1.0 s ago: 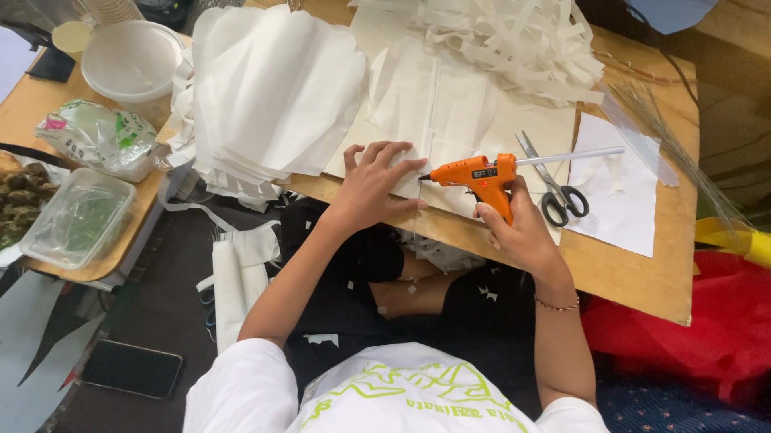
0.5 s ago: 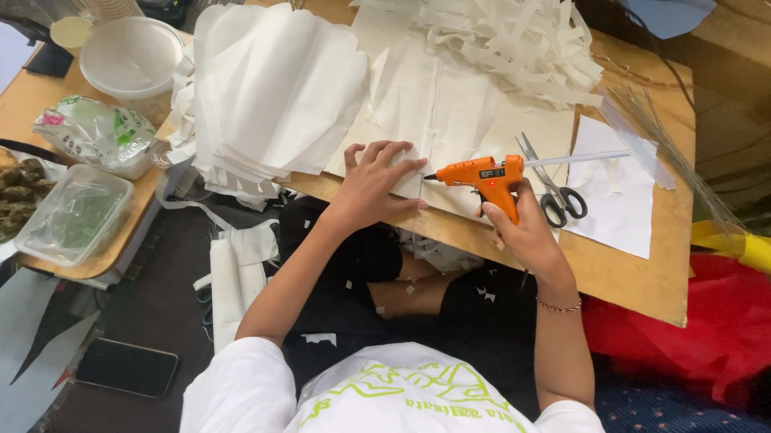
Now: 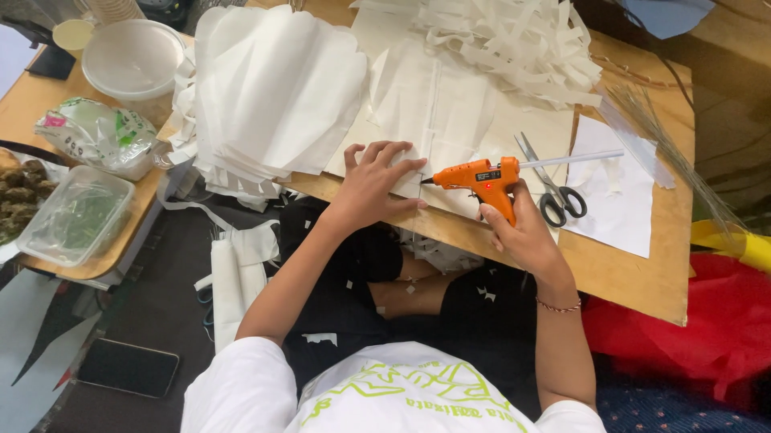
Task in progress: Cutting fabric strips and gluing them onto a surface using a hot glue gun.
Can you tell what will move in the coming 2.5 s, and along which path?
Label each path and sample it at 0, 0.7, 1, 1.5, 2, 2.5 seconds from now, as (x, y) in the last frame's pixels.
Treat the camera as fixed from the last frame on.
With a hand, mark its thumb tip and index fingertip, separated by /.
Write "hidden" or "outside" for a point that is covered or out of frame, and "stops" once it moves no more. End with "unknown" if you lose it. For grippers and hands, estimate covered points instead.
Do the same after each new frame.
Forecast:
orange hot glue gun: (484, 179) (618, 170) (672, 192) (652, 191) (640, 190) (638, 193)
left hand: (426, 208)/(422, 165) (425, 206)/(418, 157) (423, 202)/(423, 173) (434, 221)/(425, 175) (427, 193)/(425, 188) (433, 159)/(424, 157)
right hand: (485, 203)/(493, 189) (611, 192)/(607, 180) (667, 211)/(650, 229) (648, 206)/(635, 214) (639, 203)/(630, 233) (632, 207)/(652, 223)

